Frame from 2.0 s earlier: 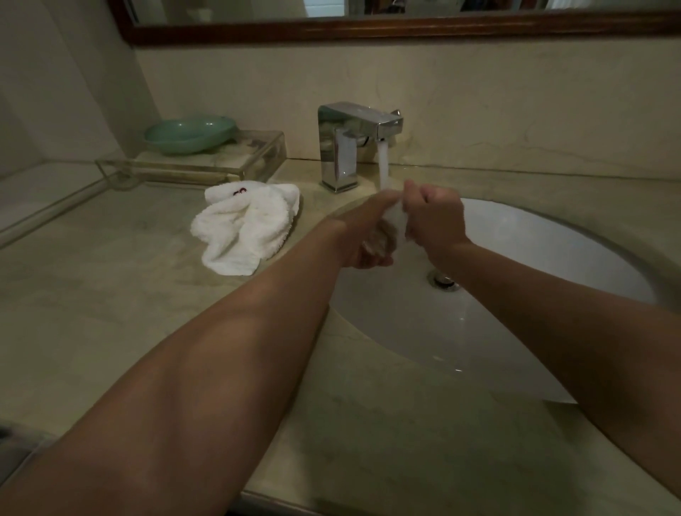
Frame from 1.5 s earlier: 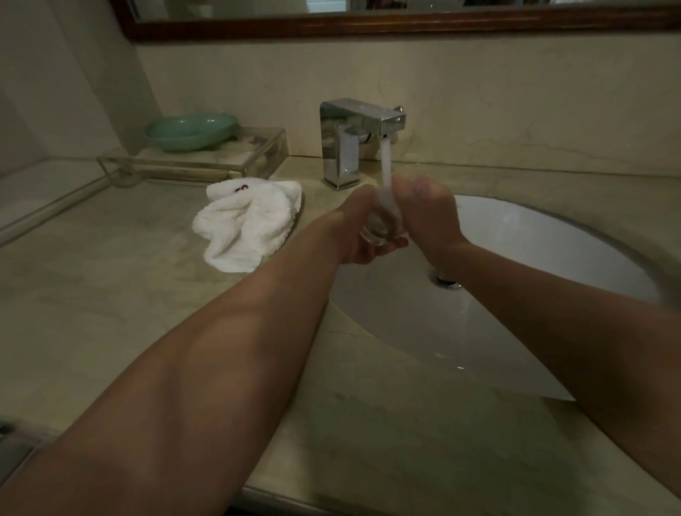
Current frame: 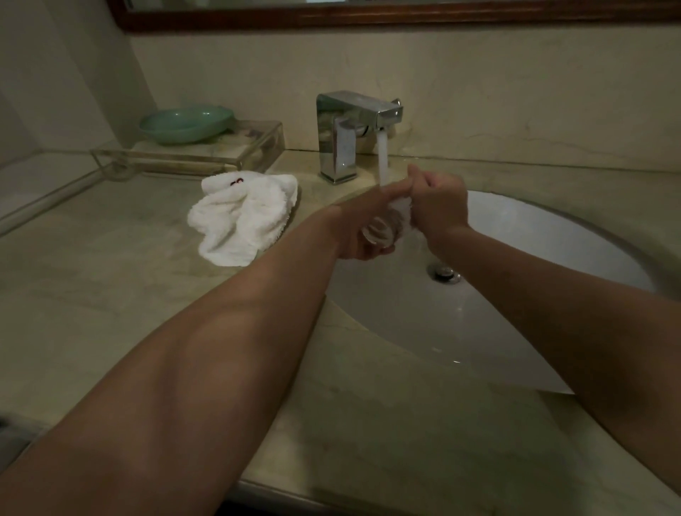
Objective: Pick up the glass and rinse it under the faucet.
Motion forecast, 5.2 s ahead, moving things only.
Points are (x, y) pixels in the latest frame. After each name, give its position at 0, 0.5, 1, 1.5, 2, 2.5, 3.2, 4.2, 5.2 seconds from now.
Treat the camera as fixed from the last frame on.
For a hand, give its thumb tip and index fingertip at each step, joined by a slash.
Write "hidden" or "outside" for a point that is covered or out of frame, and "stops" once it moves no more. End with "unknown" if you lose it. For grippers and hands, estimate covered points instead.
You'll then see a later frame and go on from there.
left hand: (416, 177)/(410, 221) (401, 184)/(406, 228) (384, 193)/(398, 221) (405, 188)/(402, 217) (415, 175)/(406, 230) (404, 170)/(414, 217) (390, 167)/(399, 226) (418, 254)/(397, 244) (377, 203)/(389, 223)
right hand: (413, 167)/(404, 195) (405, 172)/(403, 200) (380, 185)/(382, 198) (410, 174)/(399, 199) (413, 173)/(403, 204) (412, 168)/(410, 197) (411, 171)/(399, 198) (404, 194)/(388, 211) (398, 211)/(376, 229)

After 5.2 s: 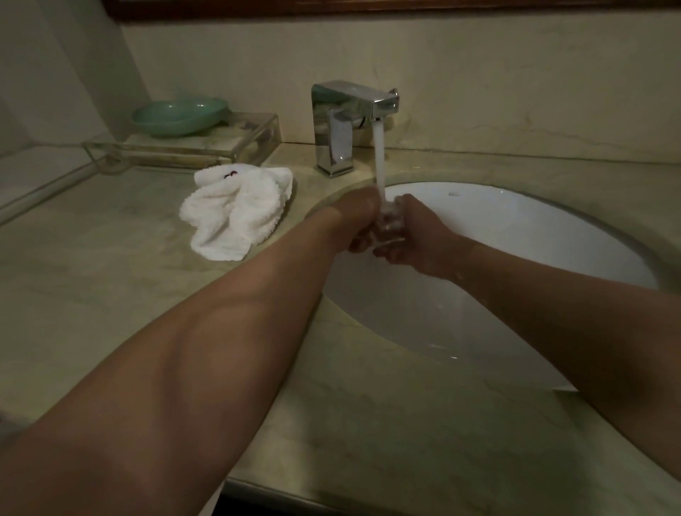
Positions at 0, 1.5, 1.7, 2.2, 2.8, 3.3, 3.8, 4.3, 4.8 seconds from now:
clear drinking glass: (388, 221) (383, 210) (389, 208) (386, 202) (378, 195) (385, 199) (380, 189) (385, 196) (389, 194)
left hand: (374, 196)/(386, 216) (392, 264)/(399, 251) (393, 250)/(397, 226) (399, 244)/(399, 234) (395, 218)/(393, 213) (397, 231)/(389, 216) (399, 213)/(393, 208) (399, 230)/(393, 215) (401, 228)/(393, 216)
right hand: (395, 205)/(373, 223) (361, 201)/(376, 199) (383, 180)/(396, 172) (358, 189)/(388, 164) (363, 169)/(392, 159) (406, 158)/(430, 153) (392, 125)/(389, 123) (409, 102)/(422, 90) (403, 104)/(394, 91)

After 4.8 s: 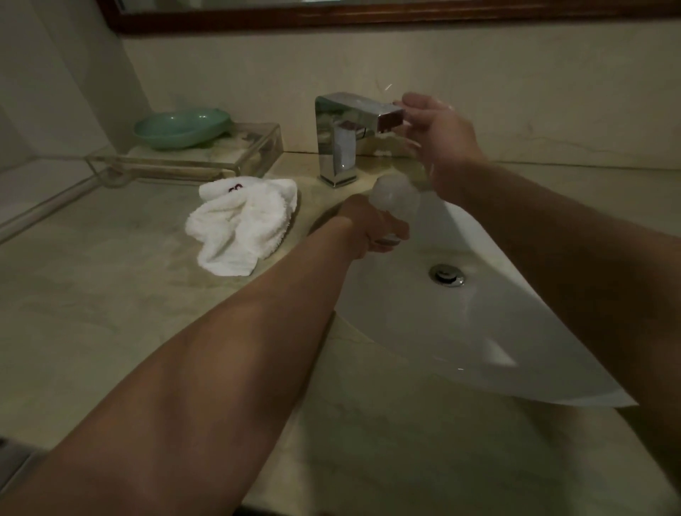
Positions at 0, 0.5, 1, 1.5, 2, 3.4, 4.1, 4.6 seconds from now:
clear drinking glass: (394, 204) (454, 247) (460, 262) (458, 254) (448, 279) (449, 258) (460, 262) (459, 224)
left hand: (406, 238)/(397, 225) (457, 278)/(456, 255) (413, 245)/(413, 245) (410, 251)/(411, 253) (413, 253)/(415, 257) (418, 250)/(421, 262) (419, 246)/(427, 259) (494, 230)/(456, 199)
right hand: (407, 116)/(399, 102) (444, 206)/(445, 225) (453, 228)/(463, 241) (452, 213)/(456, 223) (437, 228)/(444, 239) (443, 224)/(435, 242) (460, 214)/(451, 233) (451, 229)/(437, 229)

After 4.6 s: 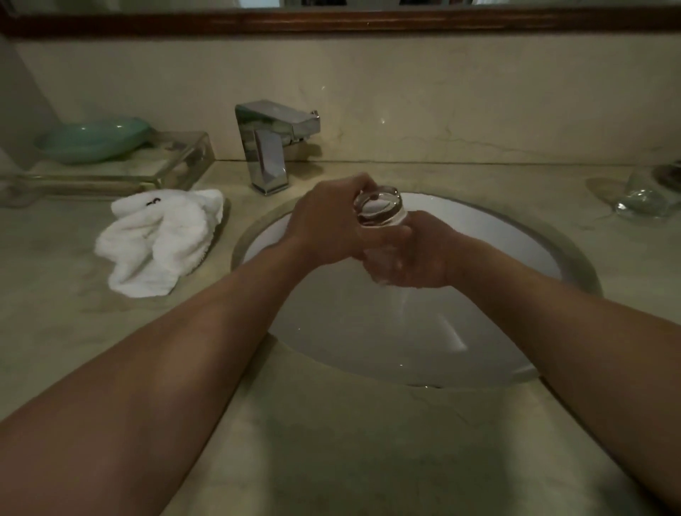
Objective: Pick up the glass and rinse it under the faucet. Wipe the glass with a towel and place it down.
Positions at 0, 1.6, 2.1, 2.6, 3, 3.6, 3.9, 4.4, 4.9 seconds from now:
clear drinking glass: (382, 226) hidden (354, 219) (361, 177) (381, 197) (373, 196) (364, 209) (368, 195) (362, 192)
white hand towel: (159, 238) (167, 238) (328, 220) (476, 204) (418, 197) (426, 202) (406, 217) (441, 212) (424, 217)
right hand: (378, 231)/(364, 231) (194, 249)/(196, 218) unknown

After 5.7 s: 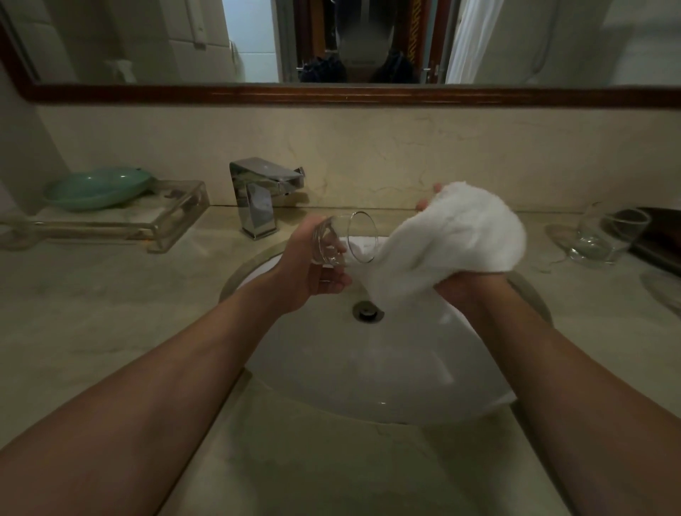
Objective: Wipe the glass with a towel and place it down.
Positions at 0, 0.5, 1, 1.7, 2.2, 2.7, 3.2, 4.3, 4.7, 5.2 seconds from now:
clear drinking glass: (346, 238) (336, 235) (326, 243) (339, 260) (339, 241) (344, 248) (338, 226) (346, 236) (343, 221) (348, 228)
white hand towel: (420, 250) (435, 242) (385, 264) (346, 280) (358, 269) (360, 257) (364, 256) (389, 213) (368, 252) (379, 238)
left hand: (331, 221)/(349, 250) (318, 215)/(335, 244) (315, 223)/(319, 251) (336, 220)/(333, 244) (330, 202)/(332, 236) (344, 212)/(345, 224) (353, 206)/(355, 211) (351, 201)/(375, 213) (352, 201)/(360, 199) (360, 203)/(359, 206)

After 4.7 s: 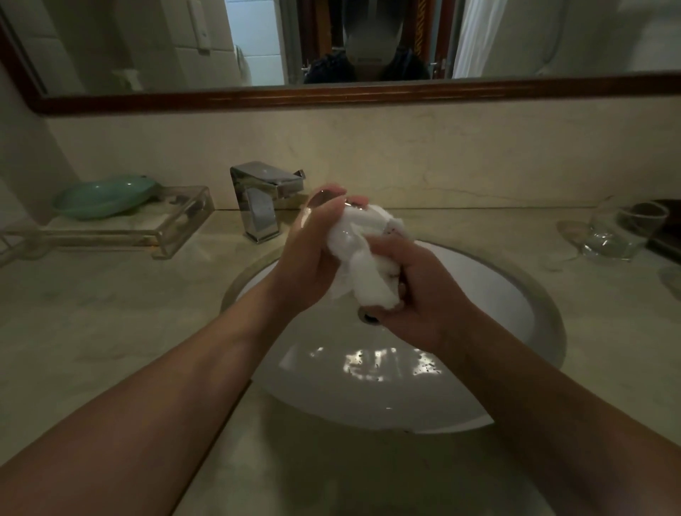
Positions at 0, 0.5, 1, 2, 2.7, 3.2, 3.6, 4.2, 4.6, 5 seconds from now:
clear drinking glass: (340, 223) (347, 230) (357, 237) (341, 227) (340, 234) (341, 231) (346, 231) (342, 233) (347, 242) (348, 246)
white hand towel: (366, 255) (378, 240) (403, 216) (377, 250) (368, 233) (385, 259) (383, 248) (411, 232) (421, 244) (408, 262)
left hand: (349, 203)/(358, 201) (358, 205)/(359, 207) (355, 187)/(369, 210) (348, 208)/(351, 217) (358, 197)/(364, 219) (354, 202)/(349, 206) (340, 206)/(348, 216) (324, 219)/(334, 223) (327, 225)/(338, 230) (330, 225)/(341, 232)
right hand: (355, 251)/(346, 243) (346, 265)/(344, 250) (374, 279)/(379, 281) (346, 272)/(333, 256) (365, 274)/(367, 273) (371, 240)/(354, 243) (364, 236)/(347, 238) (404, 210)/(402, 221) (435, 211)/(436, 240) (410, 243)/(407, 240)

